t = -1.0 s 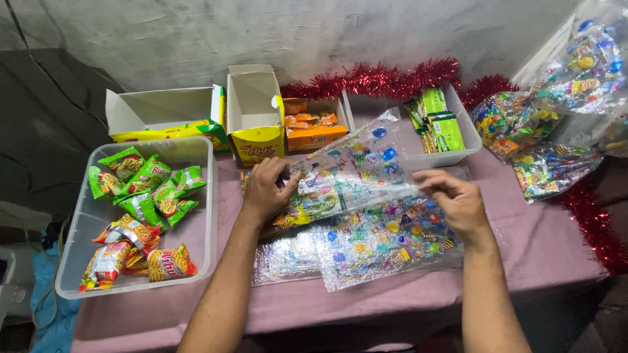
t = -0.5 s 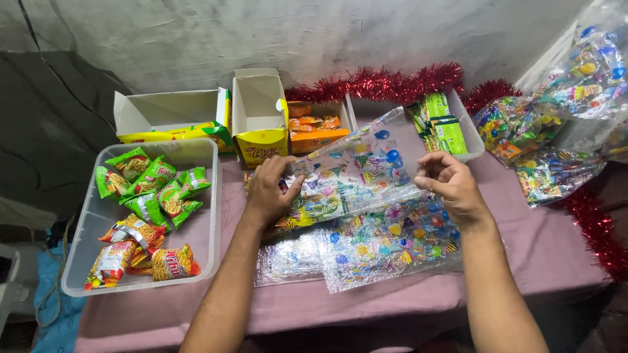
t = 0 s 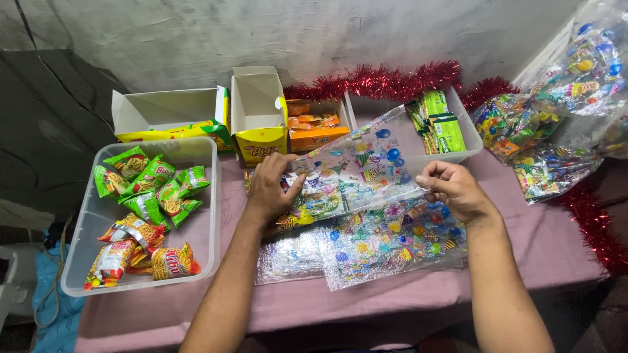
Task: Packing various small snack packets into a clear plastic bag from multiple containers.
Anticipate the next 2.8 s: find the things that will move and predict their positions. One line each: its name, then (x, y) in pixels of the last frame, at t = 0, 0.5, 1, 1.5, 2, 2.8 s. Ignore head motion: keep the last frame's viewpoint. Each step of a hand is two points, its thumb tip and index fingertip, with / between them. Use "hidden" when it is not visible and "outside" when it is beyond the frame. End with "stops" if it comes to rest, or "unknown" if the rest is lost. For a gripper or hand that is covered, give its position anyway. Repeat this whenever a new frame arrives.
clear balloon-print plastic bag with snacks: (339, 176) (339, 175) (339, 174) (340, 175) (338, 169) (324, 99)
left hand: (305, 178)/(299, 160) (304, 178)/(299, 160) (304, 177)/(299, 160) (305, 177)/(300, 160) (298, 173)/(294, 161) (282, 148)/(282, 151)
right hand: (420, 178)/(423, 181) (436, 173)/(438, 164) (426, 185)/(426, 182) (413, 131)/(412, 134) (421, 125)/(426, 121) (360, 147)/(355, 143)

